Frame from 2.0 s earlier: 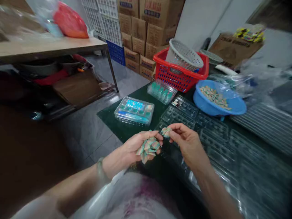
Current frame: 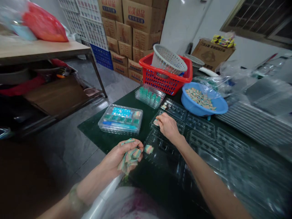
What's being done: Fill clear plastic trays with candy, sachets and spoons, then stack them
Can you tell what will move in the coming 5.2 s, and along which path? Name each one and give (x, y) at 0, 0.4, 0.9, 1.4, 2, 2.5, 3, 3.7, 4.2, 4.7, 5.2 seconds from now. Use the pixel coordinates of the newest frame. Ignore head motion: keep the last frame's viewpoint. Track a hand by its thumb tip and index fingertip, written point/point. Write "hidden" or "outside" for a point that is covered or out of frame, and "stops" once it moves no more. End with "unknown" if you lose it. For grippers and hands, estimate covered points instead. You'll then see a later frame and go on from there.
handful of striped candy packets: (130, 159) (130, 160) (131, 160) (131, 159) (134, 152) (148, 149) (155, 157) (158, 156) (159, 156) stops
striped candy packet: hidden hidden hidden hidden hidden hidden hidden (175, 140) (172, 146) (171, 147) (174, 151)
left hand: (141, 143)/(144, 148) (140, 144)/(141, 149) (140, 144)/(142, 149) (139, 145)/(142, 149) (139, 134)/(145, 142) (154, 132)/(155, 139) (163, 138)/(168, 149) (167, 141)/(170, 144) (171, 145)/(170, 147) (170, 145)/(170, 149) (172, 146)/(172, 151)
right hand: (157, 120)/(156, 121) (158, 122)/(156, 124) (162, 121)/(156, 120) (157, 122)/(156, 124) (160, 124)/(156, 126) (164, 152)/(154, 149) (166, 157)/(162, 158) (178, 143)/(176, 143) (176, 147)/(174, 144) (177, 148)/(176, 147) (180, 153)/(180, 153)

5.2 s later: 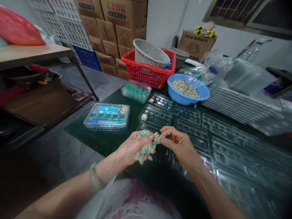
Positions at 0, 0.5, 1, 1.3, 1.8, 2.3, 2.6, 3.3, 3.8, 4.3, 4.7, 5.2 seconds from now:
handful of striped candy packets: (146, 146) (145, 147) (141, 145) (144, 145) (144, 147) (144, 149) (144, 149) (144, 151) (141, 145) (143, 146) (147, 153) (151, 152)
striped candy packet: (157, 138) (157, 138) (198, 114) (179, 110) (176, 113) (178, 112) (176, 113) (175, 113) (176, 113) stops
left hand: (155, 134)/(157, 139) (154, 135)/(155, 142) (150, 133)/(151, 139) (153, 134)/(153, 138) (155, 136)/(154, 142) (154, 138)/(153, 144) (154, 139)/(153, 144) (156, 139)/(155, 145) (150, 132)/(152, 137) (148, 127)/(150, 135) (156, 136)/(154, 143) (167, 142)/(163, 147)
right hand: (162, 139)/(163, 139) (157, 139)/(158, 137) (199, 114)/(199, 114) (180, 109)/(180, 110) (176, 113)/(175, 113) (178, 111)/(177, 112) (178, 113)/(176, 115) (178, 113)/(178, 114) (182, 115)/(176, 115) (153, 151)/(143, 139) (158, 155)/(152, 156) (169, 145)/(167, 147)

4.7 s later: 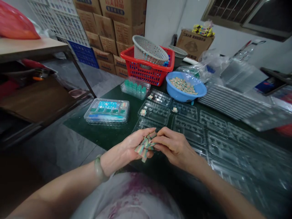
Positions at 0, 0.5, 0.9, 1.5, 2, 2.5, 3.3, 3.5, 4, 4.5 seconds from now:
handful of striped candy packets: (146, 145) (150, 143) (147, 141) (150, 146) (155, 146) (156, 146) (146, 139) (146, 140) (147, 143) (147, 144)
striped candy packet: hidden (165, 138) (168, 139) (167, 142) (164, 144) (164, 142) (186, 148) (178, 158) (176, 162) (173, 159)
left hand: (154, 129)/(153, 136) (165, 134)/(161, 139) (162, 133)/(158, 137) (164, 141)/(164, 141) (165, 152)/(170, 146) (166, 154)/(172, 139) (158, 140)/(160, 134) (159, 141)/(160, 135) (160, 143)/(162, 138) (160, 145)/(161, 139)
right hand: (157, 146)/(151, 147) (167, 137)/(165, 139) (169, 137)/(167, 141) (169, 141)/(167, 142) (166, 145)/(162, 145) (163, 145)/(162, 140) (187, 151)/(185, 150) (178, 158)/(176, 159) (177, 159)/(175, 163) (177, 157)/(175, 161)

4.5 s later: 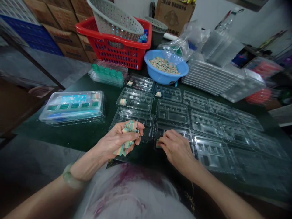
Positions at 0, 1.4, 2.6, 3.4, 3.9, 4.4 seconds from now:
handful of striped candy packets: (128, 137) (133, 137) (135, 146) stops
striped candy packet: hidden (159, 130) (144, 140) (145, 134) (150, 131) (151, 134)
left hand: (142, 135)/(143, 128) (144, 125)/(146, 129) (141, 119)/(151, 141) (142, 121)/(150, 141) (147, 127)/(148, 135) (144, 122)/(150, 137)
right hand: (162, 142)/(161, 145) (164, 129)/(161, 134) (148, 139)/(147, 142) (151, 134)/(146, 133) (153, 130)/(153, 126) (153, 133)/(152, 135)

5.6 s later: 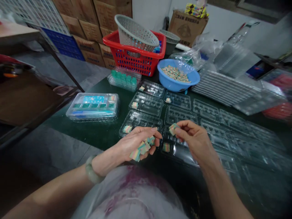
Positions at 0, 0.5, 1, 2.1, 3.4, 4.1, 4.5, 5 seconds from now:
handful of striped candy packets: (142, 148) (138, 144) (138, 145) (112, 129) (118, 136) (102, 127) (132, 124) (161, 135)
striped candy packet: (173, 128) (172, 119) (169, 120) hidden (172, 120) stops
striped candy packet: hidden hidden hidden (146, 135) (146, 135) (150, 136) (153, 137) hidden
left hand: (157, 129)/(161, 139) (152, 128)/(156, 133) (154, 130)/(156, 134) (123, 113)/(129, 113) (129, 121)/(134, 121) (110, 111)/(117, 111) (137, 111)/(140, 111) (169, 126)/(173, 128)
right hand: (175, 129)/(175, 127) (173, 118)/(171, 118) (173, 118)/(170, 119) (162, 123)/(158, 122) (174, 118)/(173, 120) (145, 135)/(146, 138) (155, 136)/(156, 140) (169, 152)/(162, 154)

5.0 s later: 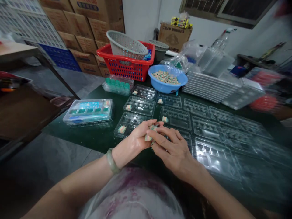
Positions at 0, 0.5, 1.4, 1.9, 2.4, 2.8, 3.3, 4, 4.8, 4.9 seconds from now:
handful of striped candy packets: (151, 132) (165, 141) (162, 137) (162, 139) (166, 140) (185, 158) (185, 163) (188, 162) (180, 145) (181, 145)
striped candy packet: hidden hidden (180, 134) (178, 138) (202, 143) (202, 158) (200, 155) (199, 155) hidden hidden
left hand: (158, 123)/(161, 124) (170, 128)/(171, 132) (175, 132)/(172, 133) (176, 136)/(175, 135) (180, 136)/(178, 138) (202, 167)/(200, 166) (200, 171)/(198, 170) (203, 171)/(200, 163) (183, 135)/(187, 136) (184, 136)/(187, 136)
right hand: (158, 146)/(153, 149) (175, 144)/(173, 143) (185, 135)/(185, 131) (182, 140)/(179, 137) (205, 146)/(205, 141) (204, 157)/(200, 157) (202, 155)/(200, 153) (205, 156)/(200, 153) (194, 153)/(185, 141) (191, 152)/(182, 143)

